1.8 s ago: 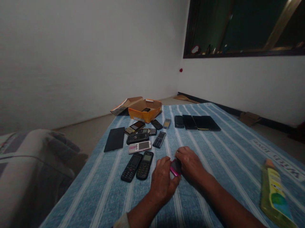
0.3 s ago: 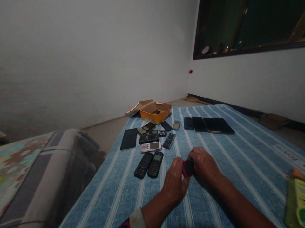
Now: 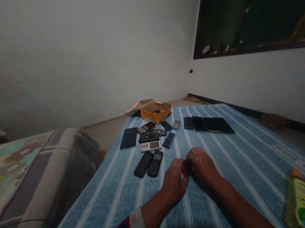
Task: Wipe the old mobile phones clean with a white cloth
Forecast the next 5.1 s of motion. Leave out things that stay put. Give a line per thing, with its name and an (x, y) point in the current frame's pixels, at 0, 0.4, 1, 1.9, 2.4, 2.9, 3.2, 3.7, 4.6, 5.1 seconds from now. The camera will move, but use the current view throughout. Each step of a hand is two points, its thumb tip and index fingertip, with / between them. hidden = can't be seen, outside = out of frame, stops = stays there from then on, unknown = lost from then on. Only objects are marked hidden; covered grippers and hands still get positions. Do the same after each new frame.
small white cloth: hidden (192, 157) (192, 160) (191, 163) (191, 163) (191, 165) (197, 163) (189, 163) (189, 159) (190, 158)
left hand: (185, 177)/(187, 168) (184, 176)/(187, 164) (183, 176)/(188, 162) (186, 172)/(192, 171) (185, 169)/(189, 174) (185, 170)/(189, 175) (185, 170)/(188, 175) (185, 170)/(190, 171) (186, 166)/(192, 171) (185, 166)/(192, 168)
right hand: (192, 159)/(189, 164) (197, 158)/(193, 162) (197, 163)/(191, 163) (193, 169)/(187, 168) (192, 170)/(187, 170) (193, 169)/(188, 171) (200, 165)/(195, 166) (192, 173)/(184, 168) (191, 170)/(183, 164) (191, 171)/(183, 165)

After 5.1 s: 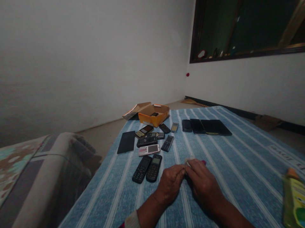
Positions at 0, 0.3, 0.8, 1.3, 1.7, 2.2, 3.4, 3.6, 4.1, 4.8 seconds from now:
small white cloth: (190, 161) (189, 165) (190, 164) (195, 163) (189, 166) (189, 165) (193, 166) (187, 169) (188, 171) (195, 167)
left hand: (185, 170)/(192, 171) (185, 170)/(190, 173) (185, 170)/(190, 174) (184, 171)/(188, 176) (185, 170)/(189, 176) (185, 170)/(189, 177) (185, 171)/(190, 176) (185, 172)/(190, 178) (186, 172)/(190, 179) (185, 172)/(190, 176)
right hand: (191, 174)/(183, 168) (192, 172)/(185, 167) (193, 172)/(187, 166) (197, 167)/(192, 164) (192, 173)/(185, 169) (192, 174)/(185, 169) (197, 170)/(191, 169) (193, 172)/(184, 168) (197, 173)/(187, 173) (197, 168)/(195, 172)

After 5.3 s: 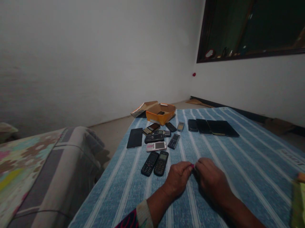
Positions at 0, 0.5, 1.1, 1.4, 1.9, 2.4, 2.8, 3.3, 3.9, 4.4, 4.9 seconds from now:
small white cloth: (195, 166) (203, 164) (193, 165) (193, 164) (196, 165) (195, 166) (196, 165) (201, 164) stops
right hand: (199, 168)/(196, 174) (206, 164)/(205, 170) (197, 170)/(191, 173) (198, 170)/(189, 168) (201, 168)/(195, 169) (199, 170)/(194, 172) (202, 168)/(196, 169) (204, 165)/(201, 166) (203, 168)/(199, 169) (202, 167)/(197, 168) (204, 166)/(199, 166)

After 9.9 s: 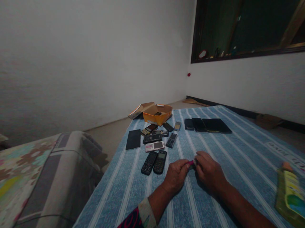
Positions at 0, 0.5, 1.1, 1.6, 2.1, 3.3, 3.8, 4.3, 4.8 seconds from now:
small white cloth: (195, 161) (200, 157) (200, 154) (204, 152) (202, 152) (201, 152) (201, 154) (206, 152) (203, 154)
right hand: (199, 162)/(194, 162) (202, 158)/(199, 159) (203, 156)/(197, 153) (193, 164)/(188, 164) (194, 164)/(187, 162) (201, 160)/(195, 160) (192, 165)/(186, 165) (201, 160)/(195, 160) (194, 165)/(188, 164)

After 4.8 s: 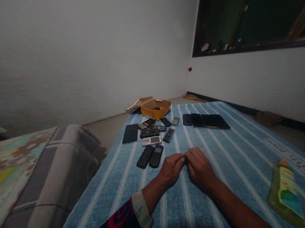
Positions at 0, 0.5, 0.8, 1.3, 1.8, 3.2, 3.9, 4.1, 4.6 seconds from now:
small white cloth: (198, 149) (195, 152) (204, 146) (188, 151) (192, 151) (189, 152) (192, 151) (195, 151) (189, 153)
right hand: (189, 160)/(183, 159) (199, 157)/(193, 155) (205, 151)/(198, 148) (190, 157)/(183, 156) (194, 157)/(189, 154) (192, 160)/(183, 156) (194, 158)/(186, 158) (196, 157)/(189, 155) (191, 160)/(183, 157)

